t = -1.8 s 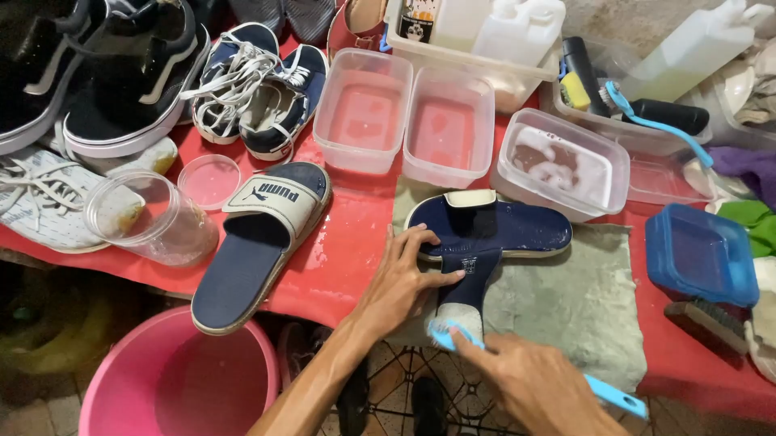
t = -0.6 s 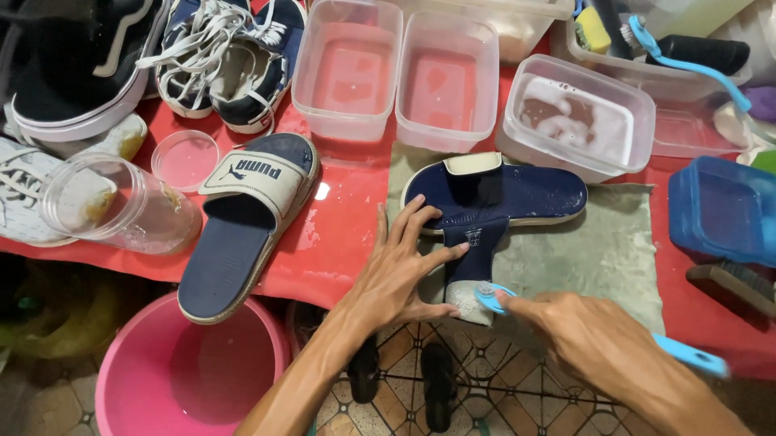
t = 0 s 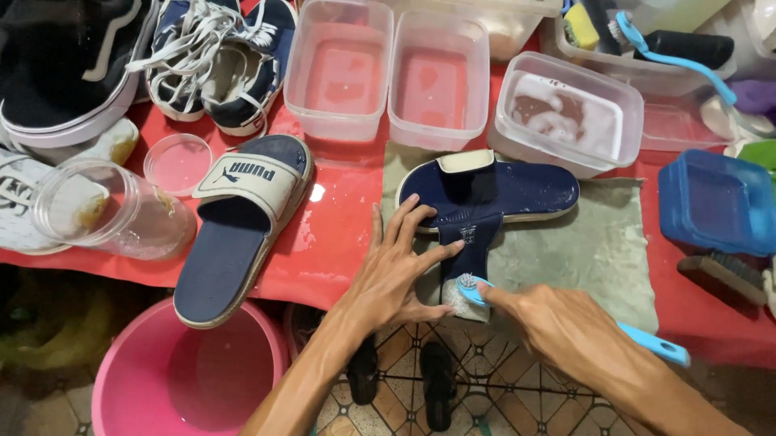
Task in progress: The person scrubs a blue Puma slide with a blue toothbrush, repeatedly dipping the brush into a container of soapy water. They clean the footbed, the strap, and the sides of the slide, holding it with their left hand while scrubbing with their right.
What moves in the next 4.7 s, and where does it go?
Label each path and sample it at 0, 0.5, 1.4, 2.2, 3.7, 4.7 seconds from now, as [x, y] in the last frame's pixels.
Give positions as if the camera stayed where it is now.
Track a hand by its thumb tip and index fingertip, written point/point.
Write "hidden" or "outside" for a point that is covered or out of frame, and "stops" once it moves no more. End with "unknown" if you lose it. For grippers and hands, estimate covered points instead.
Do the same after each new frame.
light blue scrubbing toothbrush: [572, 322] [605, 338] [552, 367] [543, 344] [538, 351] [551, 298]
left hand: [456, 315]/[463, 244] [444, 318]/[459, 247] [438, 330]/[460, 247] [431, 340]/[460, 243] [383, 277]/[457, 244] [446, 323]/[455, 243]
right hand: [536, 318]/[477, 285] [541, 330]/[503, 316] [491, 350]/[456, 311] [493, 329]/[457, 286] [507, 348]/[451, 297] [531, 311]/[464, 274]

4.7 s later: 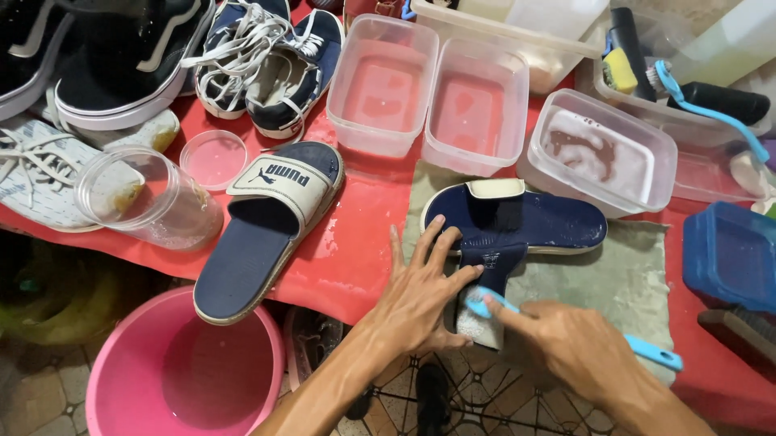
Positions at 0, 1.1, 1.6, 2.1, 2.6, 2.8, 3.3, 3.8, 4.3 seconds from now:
light blue scrubbing toothbrush: [572, 331] [566, 352] [564, 357] [550, 372] [559, 362] [558, 359] [593, 392] [594, 385] [623, 406]
right hand: [550, 341]/[484, 297] [530, 353]/[478, 305] [527, 347]/[482, 296] [520, 367]/[470, 319] [520, 352]/[478, 304] [520, 351]/[478, 303] [549, 373]/[497, 316] [557, 367]/[513, 315] [573, 380]/[526, 326]

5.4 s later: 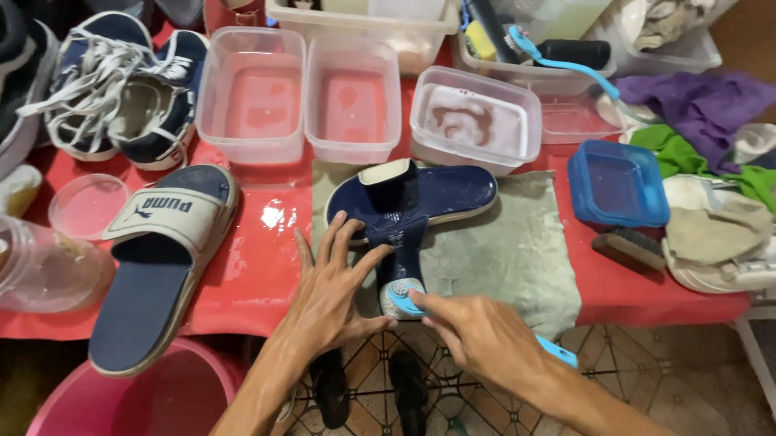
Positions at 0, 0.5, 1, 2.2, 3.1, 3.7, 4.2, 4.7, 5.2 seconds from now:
navy Puma slide with opened strap: [409, 206] [409, 205] [412, 202] [415, 247] [365, 263] stops
light blue scrubbing toothbrush: [481, 328] [544, 252] [544, 250] [536, 314] [428, 365] [539, 264] [549, 104] [529, 127] [534, 146]
left hand: [395, 326]/[389, 249] [403, 335]/[391, 249] [387, 280]/[374, 242] [345, 223]/[325, 215] [383, 215]/[388, 208] [434, 269]/[413, 232] [426, 276]/[421, 228] [425, 274]/[421, 228] [422, 273]/[431, 236]
right hand: [428, 323]/[410, 294] [529, 222]/[530, 201] [529, 224]/[533, 207] [488, 303]/[482, 253] [385, 368]/[381, 351] [530, 234]/[537, 192] [529, 119]/[527, 136] [508, 125]/[512, 139] [521, 134]/[513, 133]

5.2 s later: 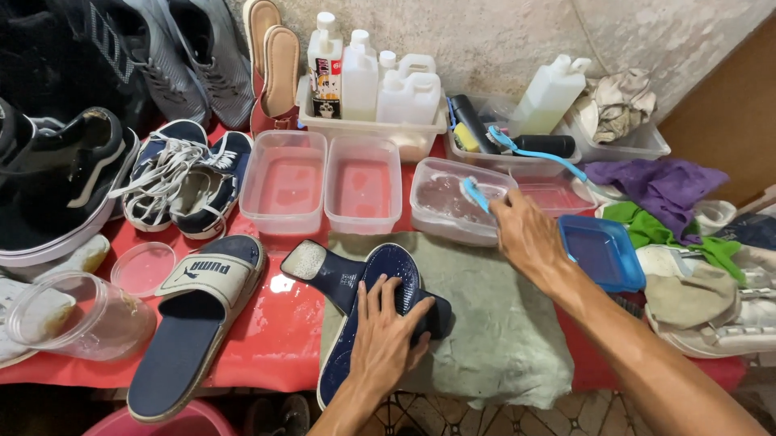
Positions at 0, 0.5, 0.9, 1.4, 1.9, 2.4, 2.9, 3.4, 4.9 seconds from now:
light blue scrubbing toothbrush: [515, 222] [475, 193] [397, 199] [461, 312] [460, 363] [431, 365] [429, 345] [437, 355] hidden
left hand: [422, 334]/[429, 299] [427, 334]/[414, 285] [421, 338]/[412, 285] [420, 340]/[403, 276] [413, 348]/[409, 274] [378, 328]/[402, 292] [388, 317]/[402, 287] stops
right hand: [503, 212]/[497, 211] [470, 195]/[462, 179] [388, 188]/[389, 202] [460, 321]/[443, 284] [465, 383]/[448, 342] [425, 366]/[423, 328] [426, 346]/[430, 316] [432, 362]/[436, 323] unknown

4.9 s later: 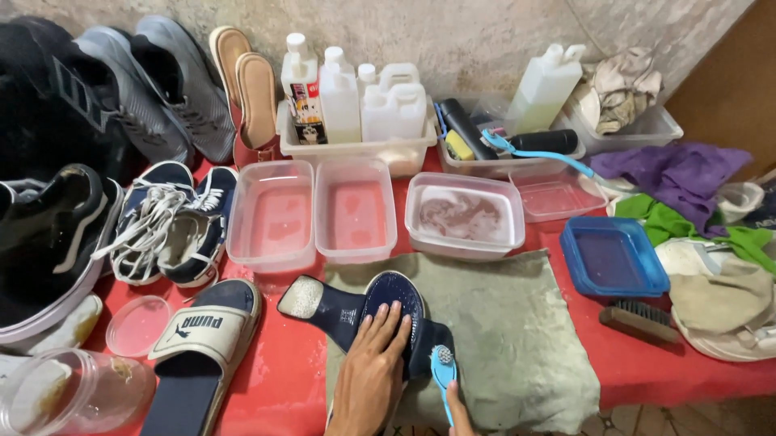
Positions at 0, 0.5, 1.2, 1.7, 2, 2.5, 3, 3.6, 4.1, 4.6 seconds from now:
light blue scrubbing toothbrush: hidden [448, 392] [422, 387] [460, 393] [483, 397] [506, 231] [516, 220] [516, 242] [641, 275] [617, 301]
left hand: [392, 349]/[408, 315] [393, 348]/[406, 316] [394, 354]/[405, 318] [389, 348]/[406, 315] [389, 347]/[406, 315] [387, 351]/[406, 316] [427, 349]/[402, 315] [432, 367]/[409, 311] [422, 374]/[418, 317] [419, 374]/[416, 320]

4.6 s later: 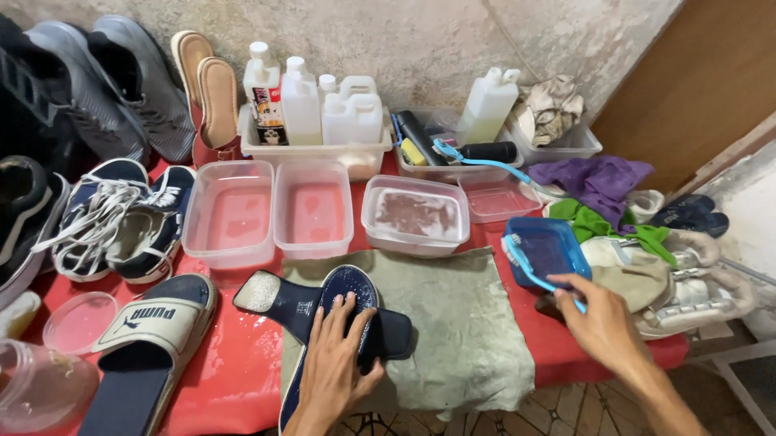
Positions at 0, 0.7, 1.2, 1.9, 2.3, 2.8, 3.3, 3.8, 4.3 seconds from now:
light blue scrubbing toothbrush: [550, 287] [400, 377] [386, 381] [379, 399] [393, 386] [401, 391] [408, 386] [410, 361] [413, 367]
left hand: [376, 363]/[373, 310] [359, 352]/[364, 312] [347, 350]/[363, 312] [346, 341]/[363, 313] [347, 344]/[364, 313] [346, 346]/[364, 313] [346, 347]/[365, 311] [349, 347]/[365, 312] [350, 341]/[364, 308]
right hand: [560, 296]/[545, 284] [402, 400]/[396, 365] [384, 391]/[379, 369] [379, 404]/[382, 359] [391, 388]/[387, 353] [400, 409]/[396, 358] [412, 396]/[402, 351] [417, 394]/[404, 345] [416, 399]/[408, 346]

